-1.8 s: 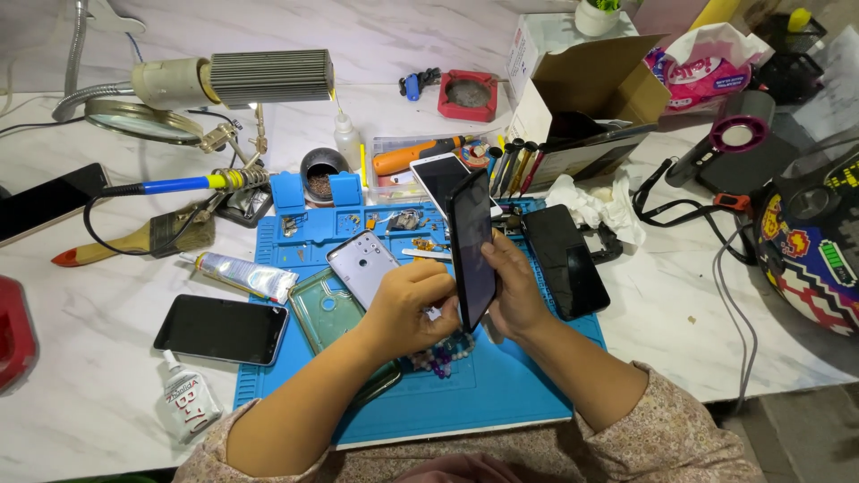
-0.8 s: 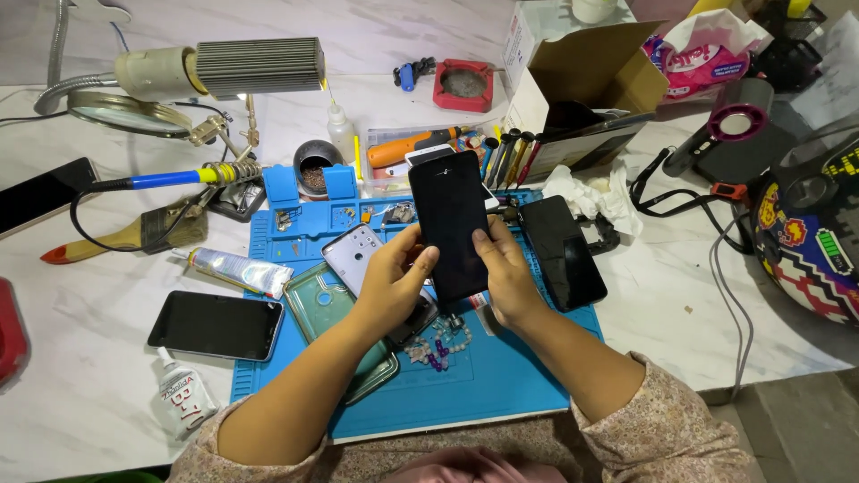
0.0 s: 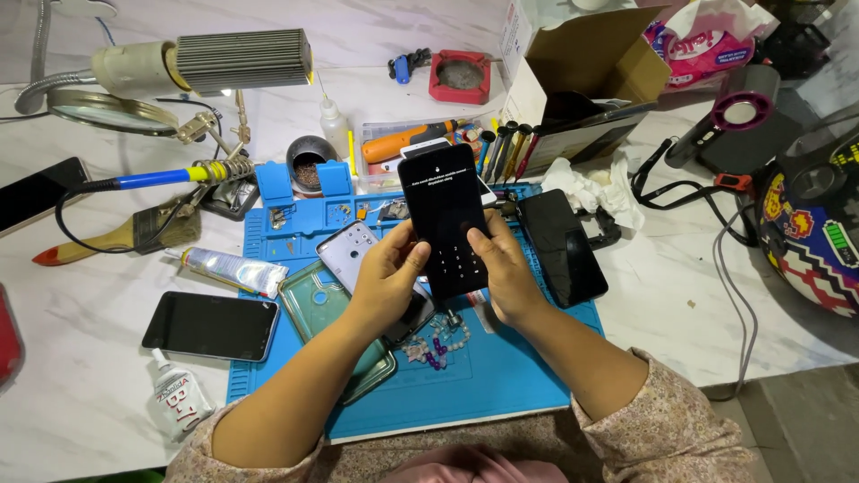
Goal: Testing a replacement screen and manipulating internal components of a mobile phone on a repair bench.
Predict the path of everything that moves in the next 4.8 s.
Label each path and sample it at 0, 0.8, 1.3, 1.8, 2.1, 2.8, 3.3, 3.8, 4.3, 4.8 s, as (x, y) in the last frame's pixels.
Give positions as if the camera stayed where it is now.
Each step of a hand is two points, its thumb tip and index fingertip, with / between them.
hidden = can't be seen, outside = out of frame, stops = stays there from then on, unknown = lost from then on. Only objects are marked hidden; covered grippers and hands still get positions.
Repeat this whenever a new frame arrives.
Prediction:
black smartphone with exposed battery: (444, 221) (446, 218) (446, 220) (443, 220) (436, 216) (410, 229) (425, 225) (431, 217) stops
left hand: (427, 242)/(430, 213) (425, 238)/(427, 204) (428, 238)/(427, 203) (425, 237)/(426, 203) (418, 235)/(422, 204) (443, 254)/(389, 192) (415, 237)/(393, 184) (419, 246)/(396, 183) (430, 256)/(396, 184) (433, 263)/(398, 181)
right hand: (465, 232)/(462, 231) (450, 250)/(463, 233) (452, 248)/(461, 232) (451, 247)/(457, 232) (447, 247)/(449, 224) (439, 266)/(423, 239) (449, 247)/(435, 227) (456, 243)/(442, 221) stops

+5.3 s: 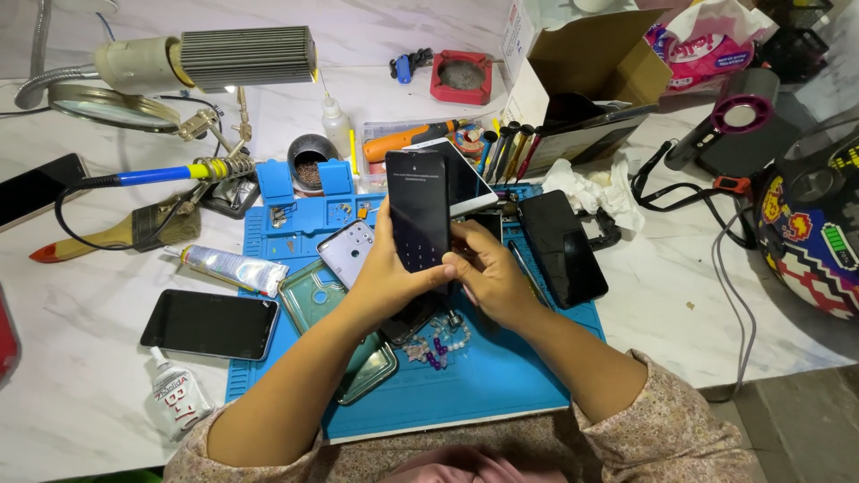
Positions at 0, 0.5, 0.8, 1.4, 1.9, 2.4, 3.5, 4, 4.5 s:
black smartphone with exposed battery: (420, 225) (381, 227) (385, 231) (385, 229) (400, 235) (422, 254) (429, 261) (428, 262) (427, 274)
flat metal pry tool with red label: (477, 294) (474, 288) (466, 279) hidden hidden (489, 219) (493, 226) (542, 213) (521, 211)
left hand: (455, 268)/(394, 184) (371, 202)/(410, 215) (338, 203)/(415, 201) (335, 207)/(424, 192) (355, 209)/(441, 206) (387, 219)/(465, 238) (402, 228)/(475, 251) (397, 223)/(460, 238) (406, 228)/(460, 244)
right hand: (450, 254)/(438, 230) (458, 295)/(458, 265) (465, 301)/(461, 264) (460, 303)/(449, 273) (483, 238)/(482, 234) (491, 221)/(493, 214) (478, 228)/(483, 220) (532, 208)/(542, 209) (508, 213)/(519, 202)

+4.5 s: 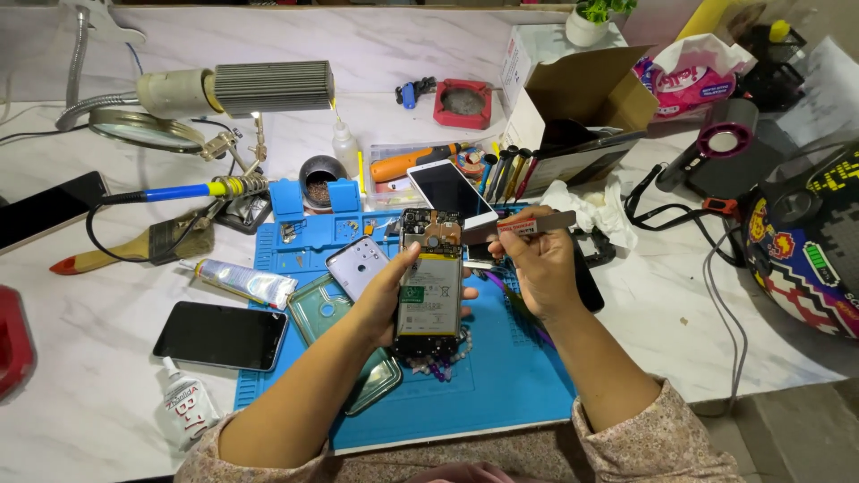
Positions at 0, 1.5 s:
left hand: (412, 243)/(462, 258) (439, 261)/(476, 277)
right hand: (507, 228)/(517, 218) (494, 235)/(498, 231)

